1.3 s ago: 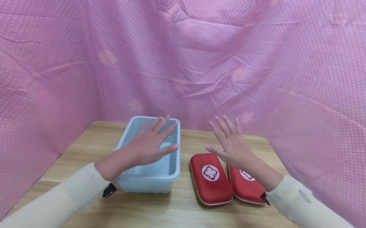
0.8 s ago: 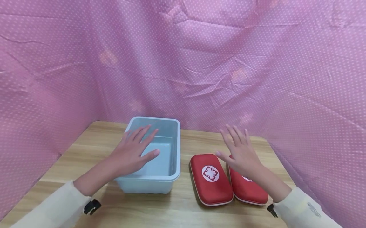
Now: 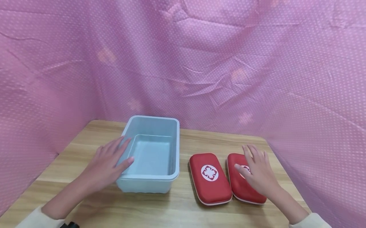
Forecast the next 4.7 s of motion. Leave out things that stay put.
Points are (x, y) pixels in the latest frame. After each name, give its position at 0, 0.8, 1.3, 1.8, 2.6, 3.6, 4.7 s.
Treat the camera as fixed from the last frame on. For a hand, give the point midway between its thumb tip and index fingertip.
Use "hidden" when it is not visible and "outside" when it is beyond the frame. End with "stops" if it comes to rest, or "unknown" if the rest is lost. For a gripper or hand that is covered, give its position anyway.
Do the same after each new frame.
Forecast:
red first aid case: (246, 179) (246, 179) (246, 179) (247, 178) (249, 176) (241, 157) (189, 136)
left hand: (129, 148) (118, 151) (118, 153) (118, 154) stops
right hand: (236, 155) (250, 165) (252, 170) (253, 172) (254, 168) (247, 148) (197, 126)

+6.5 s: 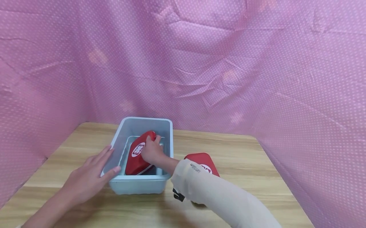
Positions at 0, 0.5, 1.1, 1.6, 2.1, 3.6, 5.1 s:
right hand: (142, 142) (145, 148) (140, 154) (134, 151) (142, 152) (208, 161) (207, 162)

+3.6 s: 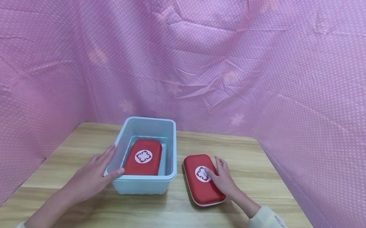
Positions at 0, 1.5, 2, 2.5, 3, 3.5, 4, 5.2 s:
red first aid case: (204, 179) (203, 179) (203, 178) (205, 164) (194, 141) (176, 135) (157, 137) (144, 154)
right hand: (208, 162) (207, 164) (207, 163) (211, 151) (202, 129) (185, 123) (166, 123) (148, 138)

